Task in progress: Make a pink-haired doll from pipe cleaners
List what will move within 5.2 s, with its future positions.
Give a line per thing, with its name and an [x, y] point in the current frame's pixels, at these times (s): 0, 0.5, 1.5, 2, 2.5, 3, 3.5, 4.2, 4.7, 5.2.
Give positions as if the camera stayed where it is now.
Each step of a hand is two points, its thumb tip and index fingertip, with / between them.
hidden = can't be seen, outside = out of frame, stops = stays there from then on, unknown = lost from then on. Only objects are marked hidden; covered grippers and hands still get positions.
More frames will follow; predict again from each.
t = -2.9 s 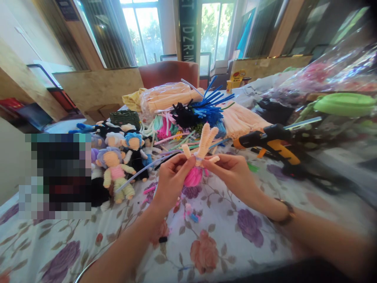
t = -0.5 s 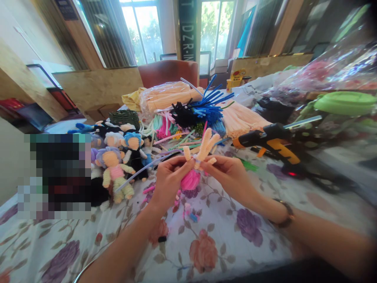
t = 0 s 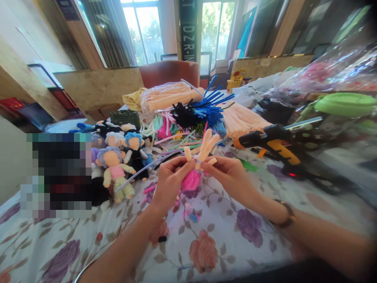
pink-haired pipe cleaner doll: [196, 164] [198, 164] [186, 159] stops
black and orange hot glue gun: [270, 140] [270, 140] [270, 140] [268, 136] [251, 136] [238, 147] stops
left hand: [196, 161]/[196, 162] [203, 165]/[201, 162] [190, 157]/[179, 155] stops
right hand: [201, 164]/[205, 174] [203, 160]/[204, 168] [265, 155]/[265, 148] [254, 143]/[250, 145] [233, 150]/[235, 147] [221, 162]/[227, 166] stops

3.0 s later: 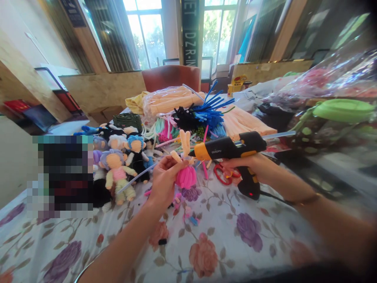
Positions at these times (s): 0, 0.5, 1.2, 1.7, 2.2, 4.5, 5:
black and orange hot glue gun: [238, 151] [238, 151] [237, 151] [237, 151] [237, 150] hidden [271, 143]

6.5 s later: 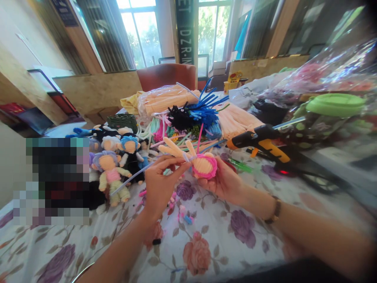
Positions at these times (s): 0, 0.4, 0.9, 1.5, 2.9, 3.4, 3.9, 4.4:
left hand: [189, 165]/[186, 163] [187, 163]/[186, 164] [190, 166]/[189, 167] [192, 169]/[190, 167] [191, 169]/[193, 172] [190, 169]/[194, 169] [189, 167]/[188, 169] [190, 166]/[175, 154]
right hand: [206, 156]/[196, 163] [203, 156]/[197, 165] [204, 156]/[193, 166] [200, 160]/[198, 163] [195, 164]/[195, 165] [194, 166]/[194, 167] [194, 168]/[194, 170] [195, 170]/[195, 170]

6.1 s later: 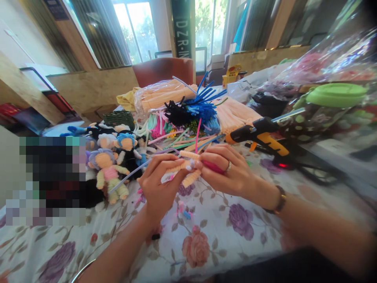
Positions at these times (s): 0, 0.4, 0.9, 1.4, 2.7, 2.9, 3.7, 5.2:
left hand: [188, 167]/[185, 165] [190, 166]/[187, 163] [190, 167]/[182, 157] [194, 166]/[181, 155] [193, 164]/[186, 163] stops
right hand: [201, 170]/[199, 174] [201, 170]/[201, 174] [205, 169]/[205, 176] [203, 171]/[205, 175] [202, 171]/[205, 175] [203, 171]/[207, 175] [204, 171]/[208, 175] [202, 173]/[205, 178]

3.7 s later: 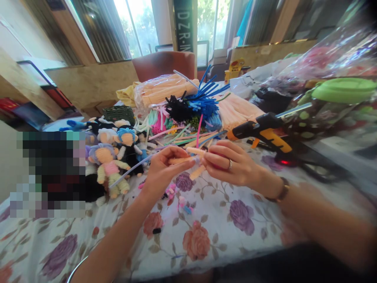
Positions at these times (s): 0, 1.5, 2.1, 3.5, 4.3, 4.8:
right hand: [206, 167]/[209, 170] [203, 169]/[206, 173] [203, 169]/[204, 174] [202, 167]/[195, 167] stops

